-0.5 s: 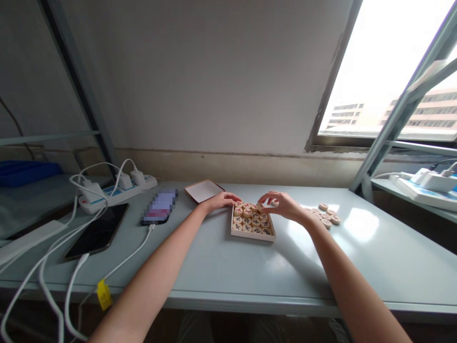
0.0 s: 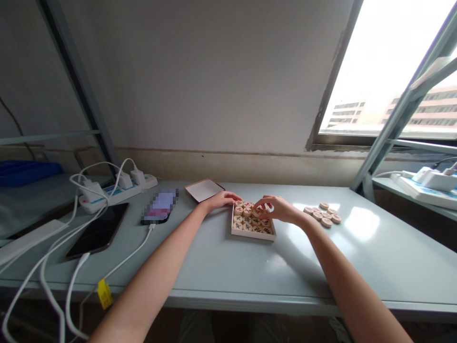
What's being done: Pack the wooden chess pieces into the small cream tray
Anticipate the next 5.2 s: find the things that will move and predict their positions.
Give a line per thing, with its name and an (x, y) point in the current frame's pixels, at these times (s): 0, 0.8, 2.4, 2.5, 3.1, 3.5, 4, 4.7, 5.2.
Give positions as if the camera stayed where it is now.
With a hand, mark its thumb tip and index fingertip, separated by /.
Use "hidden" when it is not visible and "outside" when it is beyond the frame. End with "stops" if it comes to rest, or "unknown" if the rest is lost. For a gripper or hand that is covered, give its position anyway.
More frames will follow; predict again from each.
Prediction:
round wooden chess piece: hidden hidden hidden (307, 211) (279, 204) (272, 203) (239, 215) stops
round wooden chess piece: hidden hidden hidden hidden hidden hidden (304, 209) (304, 209) (286, 205)
right hand: (260, 215)/(254, 209) (271, 202)/(266, 198) (307, 199)/(310, 199) (309, 204)/(310, 208) (279, 203)/(274, 202) (271, 202)/(269, 201) (244, 220)/(237, 216) (242, 218)/(236, 217) (285, 202)/(284, 199)

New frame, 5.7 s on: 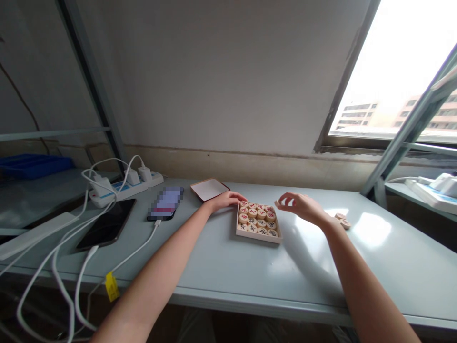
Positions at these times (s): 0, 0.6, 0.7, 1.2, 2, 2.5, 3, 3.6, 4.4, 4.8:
round wooden chess piece: (278, 204) (252, 215) (253, 215) (253, 218) (251, 214) stops
round wooden chess piece: hidden hidden hidden hidden (324, 219) (297, 210) (275, 203) (270, 204) (260, 214) (260, 214)
round wooden chess piece: hidden hidden hidden hidden hidden hidden hidden (282, 206) (282, 206) (271, 209)
right hand: (278, 207)/(279, 207) (256, 222)/(252, 212) (253, 221)/(249, 211) (245, 219)/(245, 208) (327, 225)/(326, 221) (296, 208)/(296, 208) (273, 201)/(275, 202) (269, 204)/(270, 201) (279, 205)/(276, 201) (273, 212)/(271, 208)

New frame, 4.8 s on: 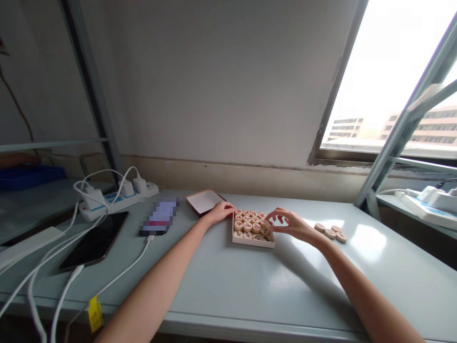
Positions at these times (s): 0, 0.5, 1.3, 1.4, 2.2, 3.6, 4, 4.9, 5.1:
round wooden chess piece: (320, 228) (320, 228) (315, 227) (314, 227) (244, 226) (239, 232) stops
round wooden chess piece: hidden hidden hidden hidden (327, 233) hidden (320, 234) (250, 229) (250, 232)
right hand: (269, 226)/(267, 221) (266, 231)/(265, 225) (317, 225)/(308, 220) (320, 227)/(313, 225) (245, 231)/(239, 226) (306, 215)/(307, 215) (316, 231)/(319, 233) (255, 235)/(250, 228) (255, 234)/(254, 232)

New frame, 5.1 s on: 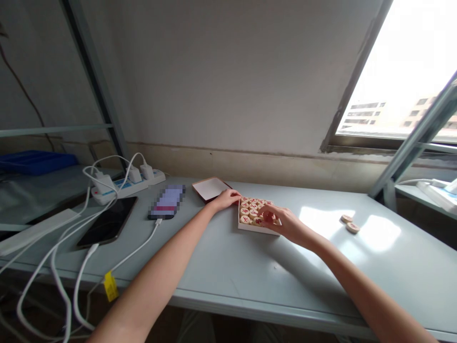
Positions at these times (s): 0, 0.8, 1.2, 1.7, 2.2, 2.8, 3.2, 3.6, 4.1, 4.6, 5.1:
printed chess box lid: (211, 188) (211, 188) (211, 188) (211, 188) (211, 188) (211, 188) (211, 188) (211, 188) (210, 187) (282, 196) (262, 218)
round wooden chess piece: (347, 218) (307, 209) (293, 206) (283, 205) (268, 219) stops
round wooden chess piece: (352, 228) hidden hidden hidden hidden hidden (289, 212) (276, 222) (276, 222) hidden hidden
left hand: (242, 198)/(243, 200) (241, 197)/(244, 200) (242, 197)/(243, 200) (242, 197)/(243, 200) (242, 197)/(243, 199) (242, 197)/(243, 200) (242, 197)/(243, 200) (232, 188)/(236, 182) (226, 189)/(223, 192) (253, 172)/(252, 171) (248, 193)/(245, 184)

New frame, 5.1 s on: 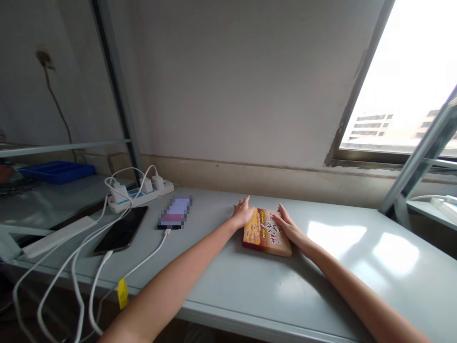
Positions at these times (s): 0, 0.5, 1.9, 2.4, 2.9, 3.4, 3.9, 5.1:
printed chess box lid: (267, 232) (264, 228) (268, 205) (223, 193) (220, 197) stops
left hand: (254, 206)/(250, 197) (249, 202)/(246, 199) (252, 187)/(250, 178) (237, 195)/(242, 186) (244, 202)/(248, 202) (245, 207)/(250, 203) (245, 208)/(251, 205) (246, 208)/(254, 207)
right hand: (274, 212)/(280, 201) (269, 211)/(267, 203) unknown

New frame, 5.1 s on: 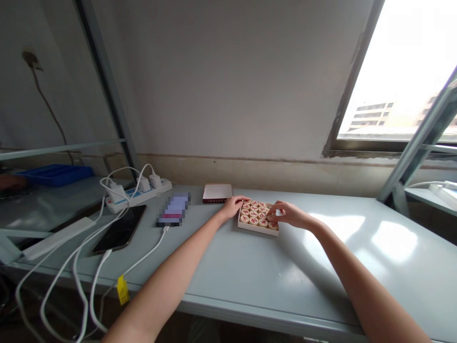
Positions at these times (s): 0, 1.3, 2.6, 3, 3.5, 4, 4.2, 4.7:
round wooden chess piece: (272, 220) (285, 220) hidden hidden hidden hidden hidden hidden
right hand: (268, 217)/(268, 217) (280, 219)/(284, 218) (302, 212)/(291, 200) (299, 211)/(289, 198) (268, 208)/(260, 205) (265, 205)/(258, 204) (265, 204)/(263, 202) (284, 201)/(282, 197)

